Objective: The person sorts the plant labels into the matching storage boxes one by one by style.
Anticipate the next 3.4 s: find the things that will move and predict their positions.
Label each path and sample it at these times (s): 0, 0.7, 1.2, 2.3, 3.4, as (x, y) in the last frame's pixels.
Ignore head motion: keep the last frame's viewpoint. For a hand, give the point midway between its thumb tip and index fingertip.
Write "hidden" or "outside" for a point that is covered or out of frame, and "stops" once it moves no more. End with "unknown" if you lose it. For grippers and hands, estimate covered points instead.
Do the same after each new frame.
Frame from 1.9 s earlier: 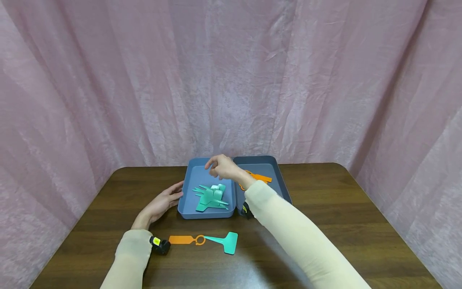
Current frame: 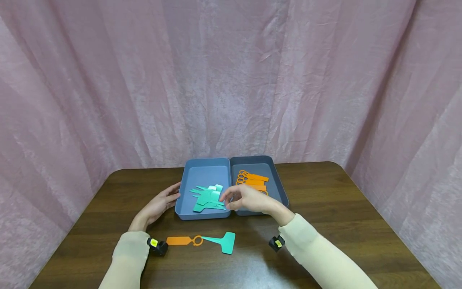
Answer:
green T-shaped plant label: (224, 242) (224, 242) (224, 242) (225, 232) (227, 200)
right hand: (221, 205) (221, 228) (221, 241) (225, 230) (224, 200)

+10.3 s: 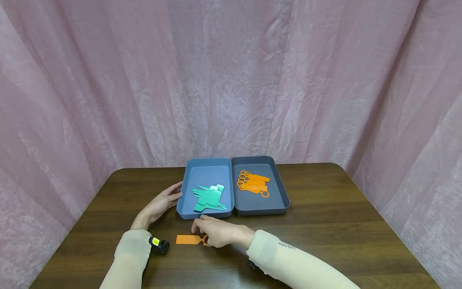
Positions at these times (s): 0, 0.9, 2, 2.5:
orange ring plant label: (193, 239) (195, 247) (205, 233) (215, 213)
right hand: (200, 238) (197, 247) (204, 232) (212, 215)

